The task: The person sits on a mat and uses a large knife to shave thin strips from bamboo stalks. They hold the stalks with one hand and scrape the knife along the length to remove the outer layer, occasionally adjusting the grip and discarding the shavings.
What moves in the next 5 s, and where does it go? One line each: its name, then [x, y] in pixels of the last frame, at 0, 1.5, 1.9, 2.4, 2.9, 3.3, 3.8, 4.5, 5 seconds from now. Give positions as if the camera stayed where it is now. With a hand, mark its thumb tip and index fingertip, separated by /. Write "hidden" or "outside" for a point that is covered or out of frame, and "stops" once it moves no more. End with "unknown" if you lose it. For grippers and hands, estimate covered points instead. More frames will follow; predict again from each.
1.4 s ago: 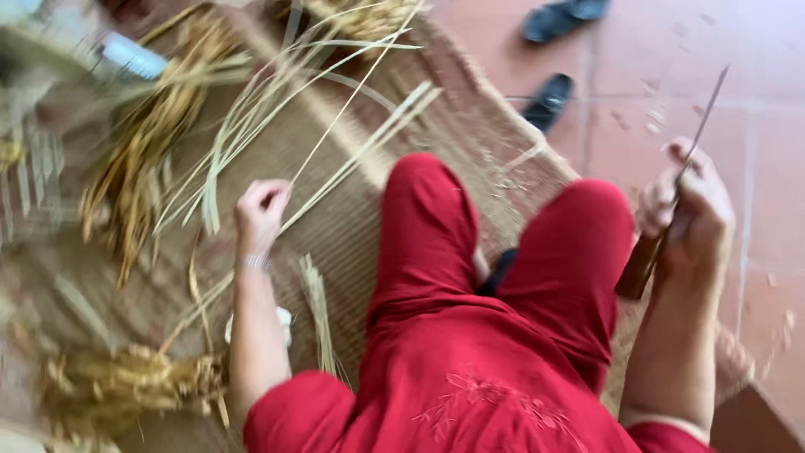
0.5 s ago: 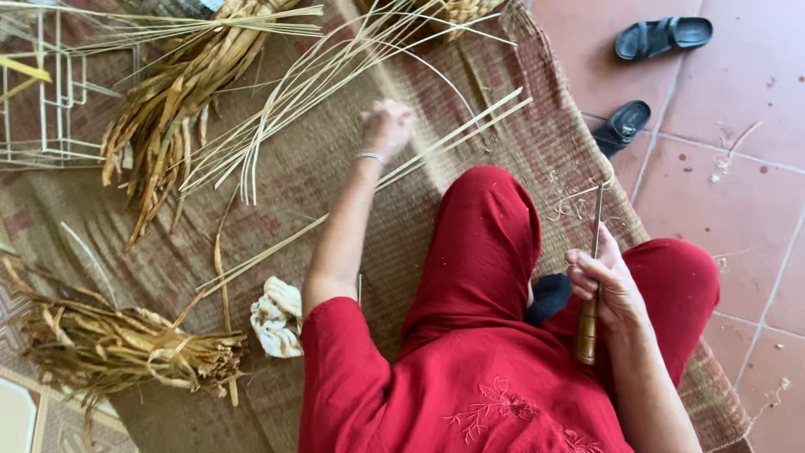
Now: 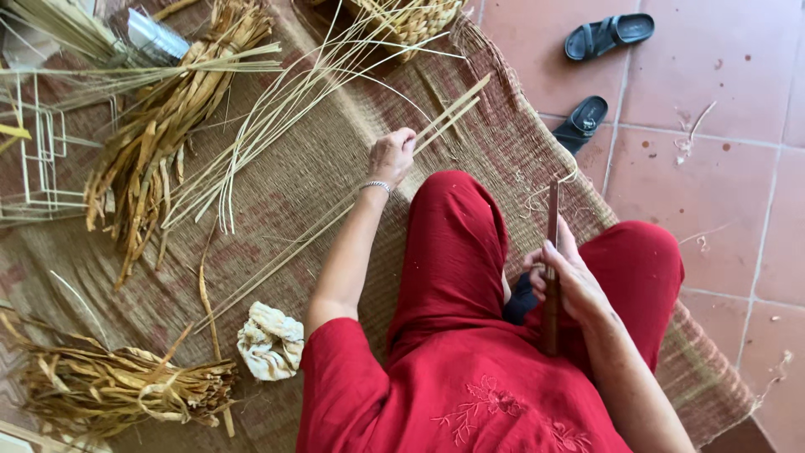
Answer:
large knife with wooden handle: [551, 267] [791, 331] [742, 315] outside [790, 391] outside [772, 427] [750, 417] [751, 414]
long bamboo strip: [365, 191] [594, 216] [787, 171] [689, 185] outside outside outside outside outside
left hand: [415, 137]/[416, 135] [595, 93]/[618, 91] outside [560, 73]/[567, 79] [793, 323]/outside [780, 332]/[798, 329] [763, 366]/[799, 369] [745, 372]/[773, 372] [740, 368]/[757, 365]
right hand: [548, 245]/[554, 214] outside [804, 309]/[785, 266] outside outside outside outside/[753, 383] outside/[718, 398] [771, 443]/[739, 401]

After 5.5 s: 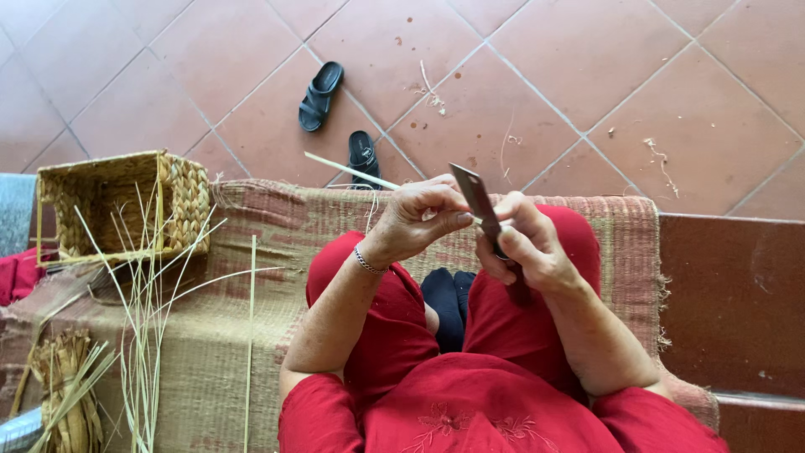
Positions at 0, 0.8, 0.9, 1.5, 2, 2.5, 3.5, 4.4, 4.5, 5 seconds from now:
large knife with wooden handle: [491, 230] [524, 235] [511, 231] [530, 219] [510, 222] [567, 182] [442, 15] [409, 50] outside [471, 1]
long bamboo strip: [396, 187] [393, 202] [400, 209] [427, 203] [495, 208] [504, 171] [434, 17] [362, 90] [398, 73] [398, 107]
left hand: [470, 222]/[471, 214] [460, 213]/[462, 213] [467, 217]/[470, 214] [471, 205]/[478, 193] [472, 212]/[477, 205] [451, 186]/[456, 178] [440, 184]/[432, 163] [353, 180]/[356, 172] [358, 213]/[361, 204] [341, 272]/[334, 249]
right hand: [512, 231]/[493, 219] [555, 237]/[476, 206] [538, 237]/[473, 208] [555, 207]/[501, 181] [534, 212]/[483, 172] [594, 176]/[528, 142] [455, 45]/outside [403, 54]/[409, 46] [436, 4]/[459, 0] [450, 16]/[480, 16]

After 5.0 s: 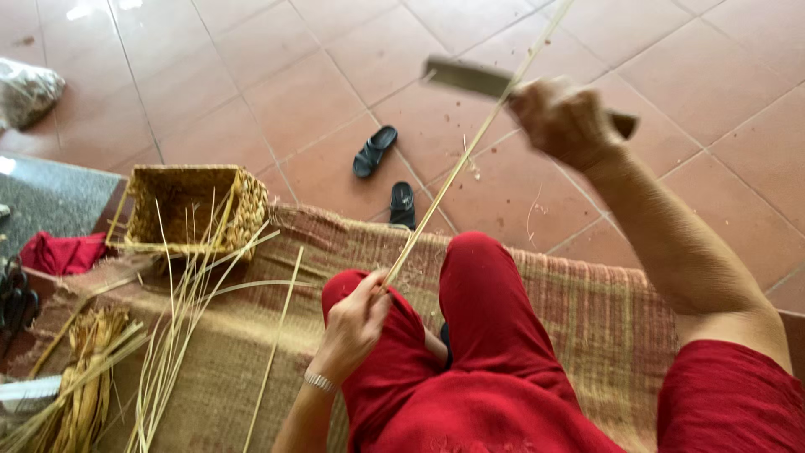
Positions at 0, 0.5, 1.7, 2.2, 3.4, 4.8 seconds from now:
large knife with wooden handle: [528, 97] [458, 181] [484, 222] [419, 274] [488, 254] [493, 297]
long bamboo strip: [459, 164] [421, 222] [263, 347] [408, 228] [381, 280] [352, 311]
left hand: [383, 293]/[380, 272] [413, 260]/[408, 239] [279, 319]/[282, 314] [381, 262]/[380, 257] [418, 256]/[418, 257] [458, 269]/[459, 267]
right hand: [510, 105]/[534, 108] [447, 181]/[454, 179] [481, 212]/[483, 218] [412, 265]/[394, 229] [487, 249]/[478, 208] [509, 273]/[467, 256]

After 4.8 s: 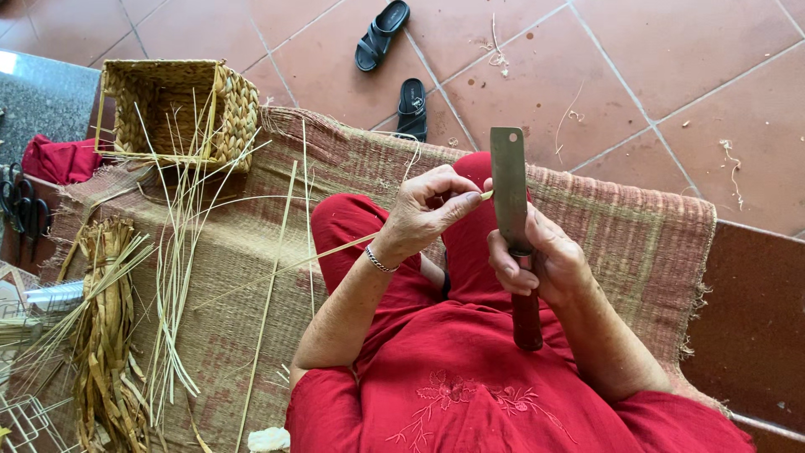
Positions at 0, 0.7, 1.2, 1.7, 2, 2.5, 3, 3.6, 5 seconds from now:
large knife with wooden handle: [516, 239] [512, 245] [510, 248] [510, 247] [511, 244] [514, 242] [503, 232] [520, 221] [485, 197]
left hand: [475, 199]/[477, 196] [474, 207]/[477, 209] [476, 214]/[477, 215] [478, 214]/[477, 214] [465, 214]/[468, 216] [475, 215]/[473, 215] [478, 211]/[479, 212] [463, 214]/[464, 216] [470, 190]/[463, 182]
right hand: [539, 214]/[488, 185] [538, 224]/[482, 203] [535, 227]/[485, 210] [531, 218]/[486, 207] [530, 215]/[473, 201] [538, 210]/[488, 212] [524, 202]/[477, 202] [548, 197]/[475, 208] [496, 166]/[474, 188]

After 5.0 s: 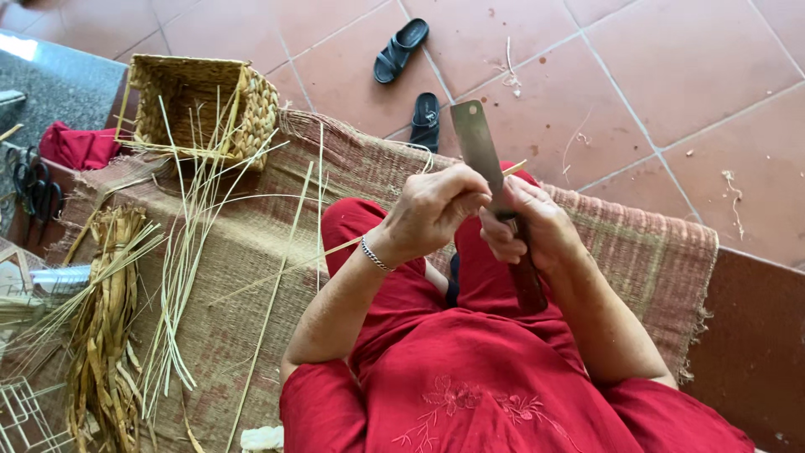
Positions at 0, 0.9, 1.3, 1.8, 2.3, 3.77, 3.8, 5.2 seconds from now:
large knife with wooden handle: [499, 206] [523, 168] [537, 152] [466, 224] [485, 196] [472, 95] [471, 95] [573, 3]
long bamboo strip: [371, 235] [377, 206] [339, 196] [491, 151] [461, 179] [449, 62] [448, 61] [447, 115]
left hand: [487, 198]/[480, 189] [183, 273]/[219, 270] [221, 248]/[240, 222] [387, 175]/[351, 89] [423, 199]/[422, 197] [422, 127]/[408, 106] [420, 127]/[412, 109] [349, 275]/[353, 259]
right hand: [511, 177]/[488, 198] [539, 134]/[514, 150] [560, 129]/[502, 119] [457, 179]/[436, 191] [502, 170]/[445, 179] [452, 107]/[465, 80] [450, 111]/[464, 85] [553, 5]/outside

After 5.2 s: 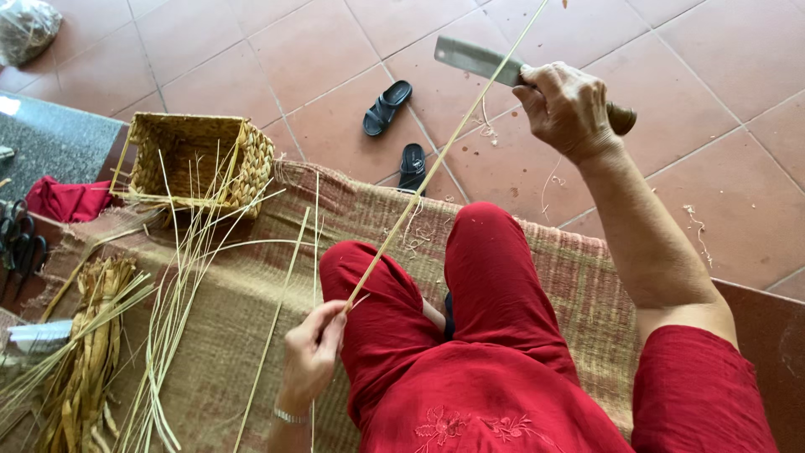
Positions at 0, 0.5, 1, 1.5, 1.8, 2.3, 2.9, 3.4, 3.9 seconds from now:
large knife with wooden handle: [535, 83] [458, 155] [463, 146] [543, 105] [508, 145] [506, 178] [496, 211] [490, 224] [470, 203]
long bamboo strip: [434, 170] [411, 185] [399, 218] [368, 227] [382, 252] [373, 287] [399, 259] [394, 277] [394, 280]
thin bamboo strip: hidden hidden hidden hidden hidden [384, 267] [414, 212] [411, 238] [409, 243]
left hand: [343, 318]/[347, 303] [383, 266]/[383, 254] [366, 299]/[366, 288] [339, 308]/[337, 298] [344, 304]/[347, 298] [361, 276]/[358, 270] [407, 228]/[406, 225] [409, 248]/[409, 243] [410, 251]/[407, 244]
right hand: [519, 85]/[535, 78] [444, 158]/[450, 145] [453, 150]/[462, 141] [549, 86]/[547, 86] [516, 140]/[504, 130] [522, 165]/[487, 157] [503, 195]/[478, 182] [480, 209]/[467, 178] [475, 209]/[466, 183]

